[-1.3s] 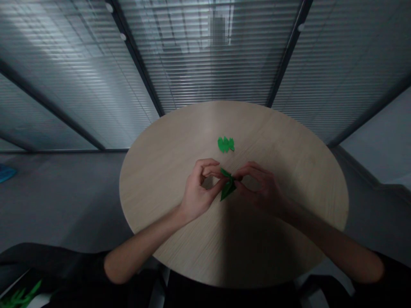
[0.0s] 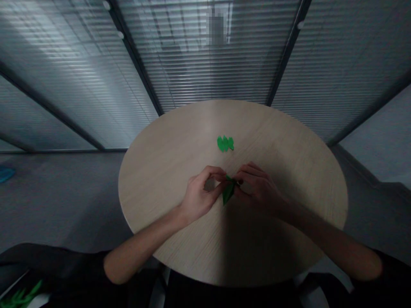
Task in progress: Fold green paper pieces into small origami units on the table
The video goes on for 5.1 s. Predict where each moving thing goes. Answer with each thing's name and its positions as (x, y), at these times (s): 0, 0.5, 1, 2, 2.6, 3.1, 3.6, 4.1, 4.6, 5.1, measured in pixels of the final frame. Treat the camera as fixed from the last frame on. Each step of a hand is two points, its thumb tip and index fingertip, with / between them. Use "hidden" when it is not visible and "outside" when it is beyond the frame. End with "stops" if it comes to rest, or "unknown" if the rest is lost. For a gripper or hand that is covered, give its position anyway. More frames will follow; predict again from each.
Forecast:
folded green origami paper: (229, 188) (229, 187) (229, 187) (229, 185) (232, 179) (230, 170) (232, 172) (230, 177) (232, 179) (234, 177)
left hand: (225, 182)/(224, 177) (225, 181)/(223, 177) (224, 181)/(222, 175) (224, 181)/(224, 177) (224, 178)/(223, 174) (225, 171)/(217, 170) (233, 187)/(228, 165) (223, 179)/(226, 176) (227, 184)/(229, 181) (229, 185)/(228, 181)
right hand: (234, 185)/(236, 189) (235, 183)/(236, 187) (234, 182)/(235, 186) (235, 180)/(235, 184) (242, 172)/(235, 171) (234, 182)/(235, 165) (238, 182)/(237, 178) (236, 184)/(233, 177) (238, 185)/(233, 181) (238, 184)/(235, 181)

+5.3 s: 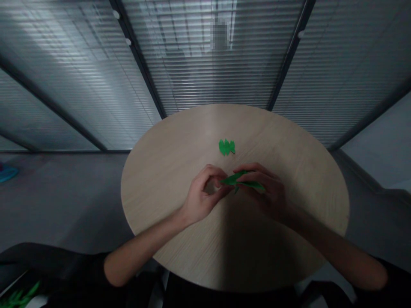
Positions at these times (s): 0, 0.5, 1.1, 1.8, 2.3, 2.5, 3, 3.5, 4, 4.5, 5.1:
left hand: (231, 188)/(226, 180) (229, 186)/(227, 188) (234, 189)/(227, 180) (235, 186)/(231, 183) (234, 184)/(230, 184) (234, 185)/(231, 182) (232, 182)/(230, 180) (236, 185)/(237, 176) (234, 184)/(238, 180) stops
right hand: (241, 187)/(237, 183) (240, 183)/(238, 182) (240, 182)/(242, 181) (240, 182)/(243, 182) (240, 182)/(244, 183) (241, 182)/(246, 182) (242, 181)/(245, 182) (239, 183)/(243, 184) (240, 182)/(243, 181) (239, 181)/(242, 175) (238, 183)/(242, 182)

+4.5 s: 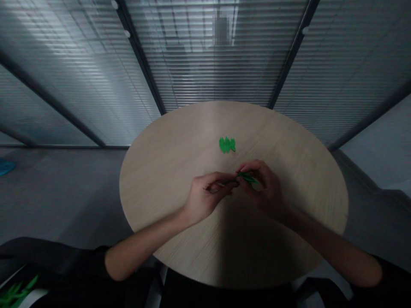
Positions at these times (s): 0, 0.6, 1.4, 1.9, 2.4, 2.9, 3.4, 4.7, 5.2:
folded green origami paper: (243, 178) (238, 179) (234, 177) (233, 176) (232, 176) (228, 178) (227, 180) (220, 185) (219, 184)
left hand: (235, 186)/(236, 180) (233, 184)/(234, 178) (233, 182)/(234, 174) (235, 182)/(233, 176) (232, 180)/(230, 171) (231, 184)/(231, 172) (230, 185)/(231, 181) (235, 188)/(229, 185) (231, 185)/(228, 183)
right hand: (239, 180)/(242, 174) (237, 181)/(242, 180) (236, 181)/(237, 179) (239, 181)/(238, 179) (236, 184)/(235, 181) (238, 184)/(237, 181) (238, 184)/(235, 182) (239, 183)/(239, 185) (237, 184)/(238, 185)

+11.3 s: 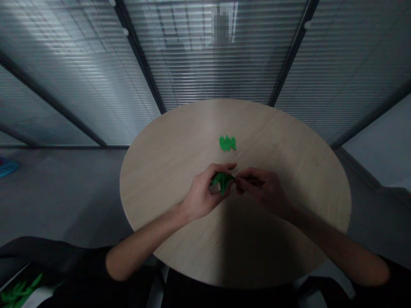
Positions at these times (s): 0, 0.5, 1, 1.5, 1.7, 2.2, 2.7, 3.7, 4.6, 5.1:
folded green origami paper: (222, 181) (224, 180) (229, 181) (234, 181) (232, 181) (230, 171) (234, 180) (239, 172) (239, 171) (236, 173)
left hand: (232, 188)/(230, 176) (230, 187)/(231, 174) (229, 189)/(233, 173) (232, 191)/(235, 174) (233, 192)/(236, 173) (220, 173)/(223, 172) (228, 174)/(227, 174) (225, 185)/(228, 184) (227, 185)/(221, 178) (231, 185)/(232, 178)
right hand: (235, 180)/(234, 184) (234, 182)/(231, 181) (236, 180)/(236, 183) (237, 181)/(235, 183) (236, 181)/(234, 182) (244, 172)/(238, 185) (240, 181)/(235, 176) (244, 172)/(245, 171) (245, 172)/(247, 171) (241, 178)/(241, 176)

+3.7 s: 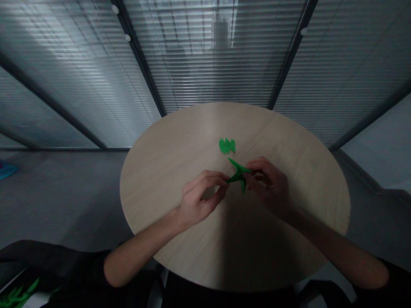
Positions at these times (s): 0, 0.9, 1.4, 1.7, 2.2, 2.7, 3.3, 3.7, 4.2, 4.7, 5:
folded green origami paper: (239, 175) (239, 173) (236, 176) (236, 178) (232, 182) (232, 185) (230, 187) (230, 187) (230, 192) stops
left hand: (225, 187)/(228, 187) (227, 187)/(221, 181) (231, 187)/(232, 181) (233, 188)/(232, 183) (232, 185)/(230, 184) (230, 187)/(232, 184) (228, 188)/(223, 181) (227, 186)/(222, 177) (229, 189)/(226, 185) stops
right hand: (243, 175)/(244, 173) (245, 175)/(247, 174) (241, 181)/(241, 178) (241, 183)/(239, 180) (239, 186)/(236, 182) (239, 186)/(235, 183) (238, 188)/(233, 186) (238, 188)/(233, 187) (235, 192)/(233, 190) (237, 190)/(233, 191) (236, 189)/(234, 191)

